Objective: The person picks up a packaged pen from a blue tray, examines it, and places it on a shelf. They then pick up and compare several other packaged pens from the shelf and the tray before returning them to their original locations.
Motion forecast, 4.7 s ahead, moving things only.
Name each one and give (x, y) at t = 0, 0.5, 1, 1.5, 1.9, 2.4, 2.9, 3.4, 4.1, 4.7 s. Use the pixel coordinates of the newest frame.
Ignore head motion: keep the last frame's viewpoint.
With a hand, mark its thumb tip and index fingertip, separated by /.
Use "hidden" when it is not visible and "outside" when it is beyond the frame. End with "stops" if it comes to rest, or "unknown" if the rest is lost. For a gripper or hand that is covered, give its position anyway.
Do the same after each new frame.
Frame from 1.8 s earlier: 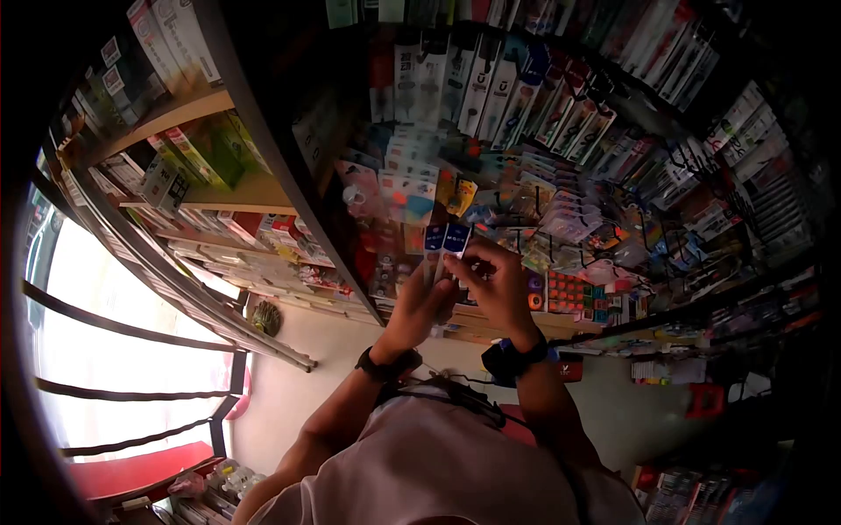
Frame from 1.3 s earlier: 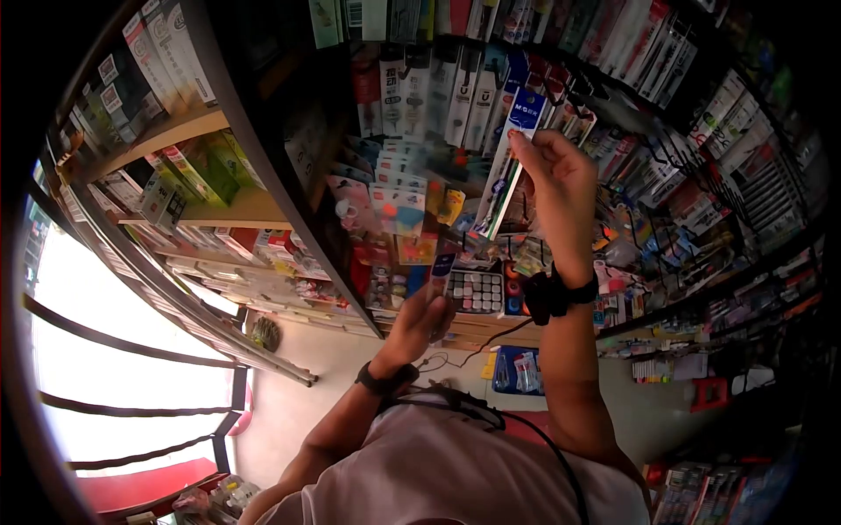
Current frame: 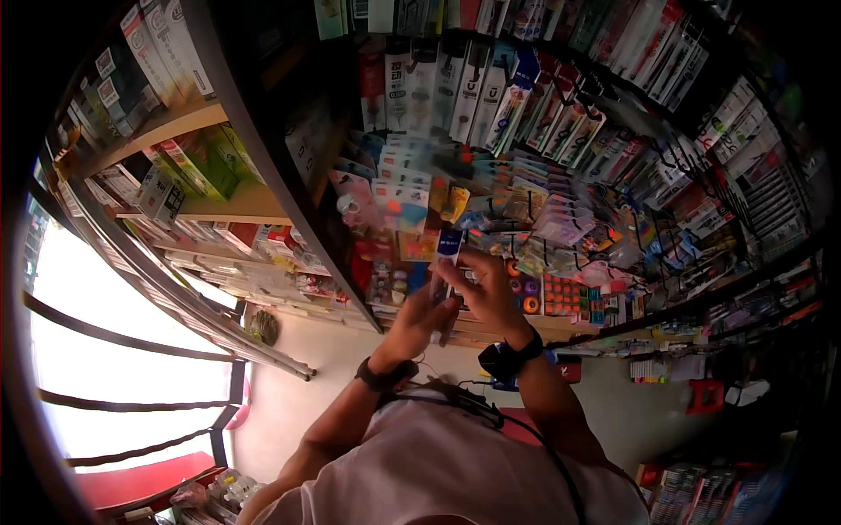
blue-topped packaged pen: (443, 273) (524, 165) (519, 144) (517, 145) (521, 155) (518, 158) (514, 133) (503, 124) stops
left hand: (449, 296)/(453, 303) (449, 310)/(450, 311) (442, 312)/(442, 313) (437, 313)/(439, 315) (436, 315)/(439, 317) (434, 315)/(437, 316) (433, 312)/(436, 314) (436, 311)/(438, 315) (445, 319)/(445, 322) (434, 315)/(435, 318)
right hand: (442, 263)/(443, 266) (530, 121)/(532, 157) (529, 98)/(537, 136) (527, 108)/(533, 149) (531, 116)/(524, 156) (527, 120)/(532, 166) (517, 97)/(529, 138) (525, 495)/(551, 382) outside/(631, 491) (635, 513)/(674, 503)

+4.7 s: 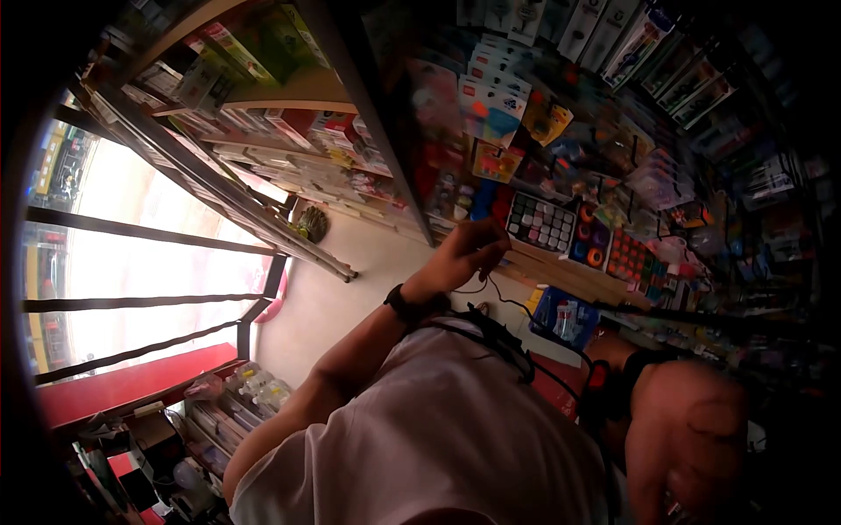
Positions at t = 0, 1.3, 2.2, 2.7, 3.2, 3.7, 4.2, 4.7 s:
left hand: (504, 243)/(504, 247) (532, 319)/(533, 321) (604, 440)/(598, 440) (653, 433)/(648, 433) (694, 402)/(689, 403) (710, 371)/(705, 374) (710, 369)/(707, 371) (692, 381)/(689, 384)
right hand: outside (569, 397)/(582, 390) (601, 497)/(611, 492) outside outside (739, 522)/(743, 513) (767, 475)/(771, 459) (734, 412)/(740, 402)

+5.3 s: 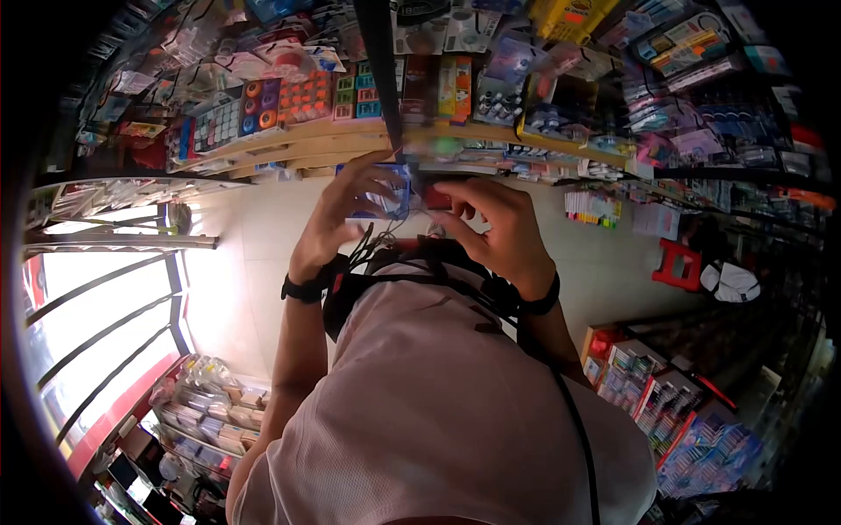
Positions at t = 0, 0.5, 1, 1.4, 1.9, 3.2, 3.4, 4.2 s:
red-and-white packaged pen: hidden hidden hidden hidden hidden (408, 201) (437, 216) (276, 359)
left hand: (369, 206)/(384, 164) (415, 279)/(426, 178) (390, 253)/(389, 183) (359, 240)/(356, 198) (365, 277)/(367, 276) (331, 260)/(333, 255) (280, 264)/(282, 254) (249, 356)/(256, 333)
right hand: (437, 216)/(443, 185) (407, 253)/(399, 211) (387, 248)/(373, 209) (388, 242)/(375, 210) (404, 229)/(407, 222) (413, 218)/(420, 209) (441, 238)/(449, 231) (292, 375)/(298, 375)

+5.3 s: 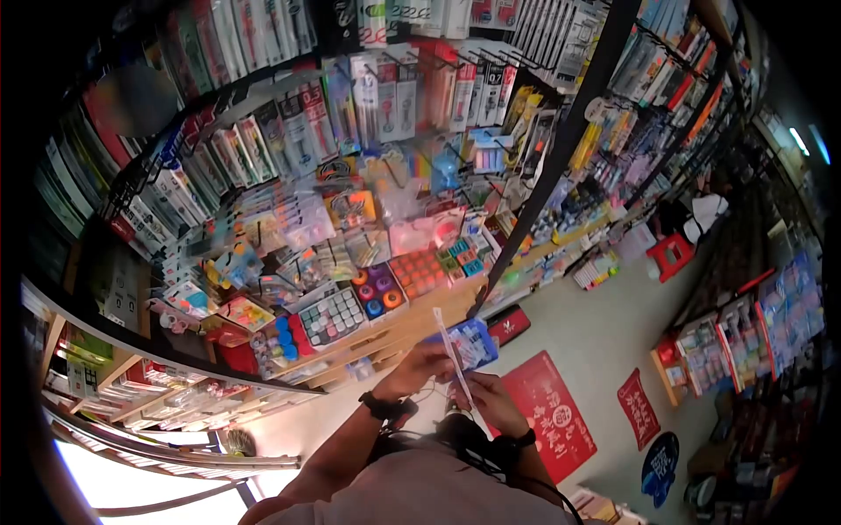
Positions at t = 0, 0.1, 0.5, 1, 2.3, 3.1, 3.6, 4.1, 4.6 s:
red-and-white packaged pen: (457, 367) (474, 356) (491, 233) (501, 120) (457, 101) hidden hidden hidden hidden
left hand: (451, 362)/(459, 359) (464, 336)/(472, 332) (495, 269)/(499, 262) (449, 282)/(455, 279) (437, 293)/(443, 292) (451, 330)/(457, 333) (432, 434)/(420, 428) (440, 451)/(435, 436) (442, 451)/(439, 436)
right hand: (466, 378)/(453, 383) (478, 350)/(471, 356) (513, 259)/(509, 260) (519, 147)/(515, 150) (470, 114)/(477, 125) (516, 331)/(522, 333) (494, 385)/(503, 384) (468, 360)/(467, 357) (469, 358)/(468, 357)

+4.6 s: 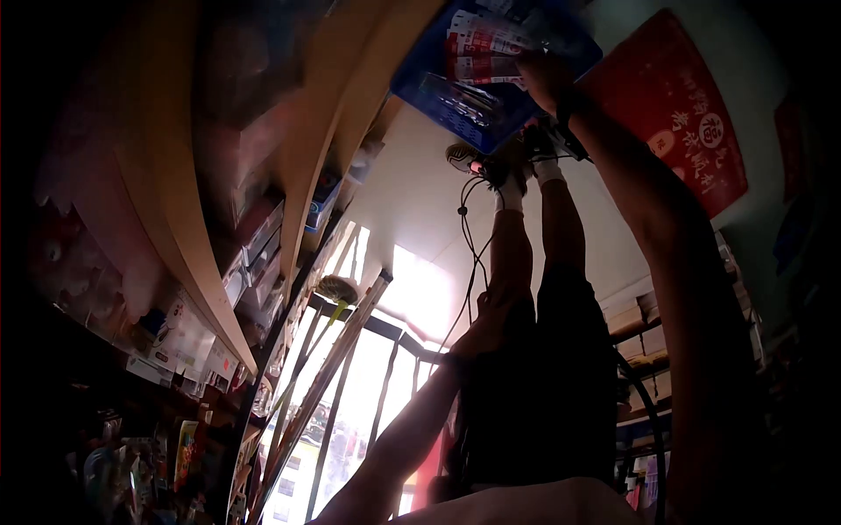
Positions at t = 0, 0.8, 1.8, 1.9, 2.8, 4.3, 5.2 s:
red-and-white packaged pen: (485, 68) (514, 443) hidden hidden hidden hidden hidden
left hand: (526, 335)/(518, 289) (499, 406)/(480, 335) unknown
right hand: (527, 68)/(525, 65) (596, 416)/(609, 421) unknown

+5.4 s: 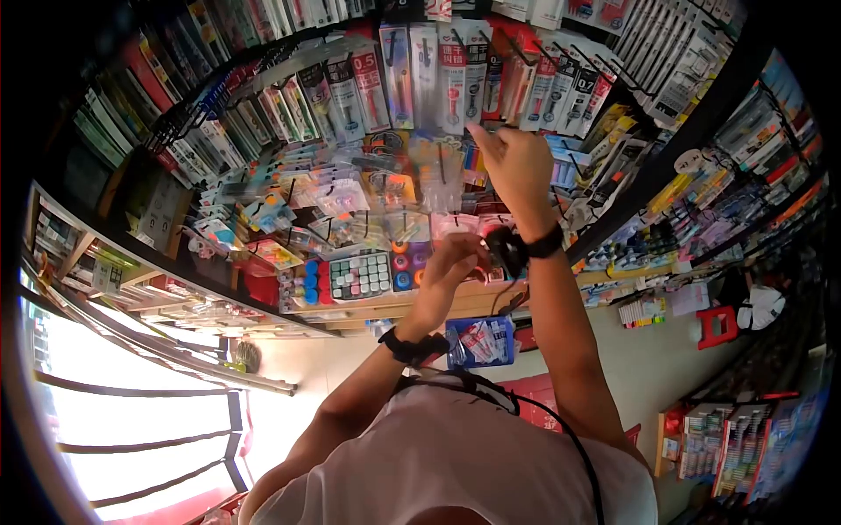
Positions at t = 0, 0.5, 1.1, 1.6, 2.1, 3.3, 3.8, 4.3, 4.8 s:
red-and-white packaged pen: hidden hidden hidden hidden hidden (478, 344) (477, 344) (509, 351) (498, 283)
left hand: (474, 256)/(479, 238) (462, 274)/(474, 266) (470, 276)/(481, 267) (465, 281)/(474, 271) (449, 297)/(458, 293) (414, 411)/(419, 392) (414, 411)/(421, 393) (435, 390)/(442, 383) (388, 367)/(389, 359)
right hand: (476, 126)/(498, 143) (651, 523)/(663, 504) (680, 519)/(658, 490) (663, 493)/(667, 454) (577, 338)/(599, 315) (483, 357)/(485, 353) (486, 353)/(489, 347) (510, 361)/(518, 353) (492, 294)/(507, 278)

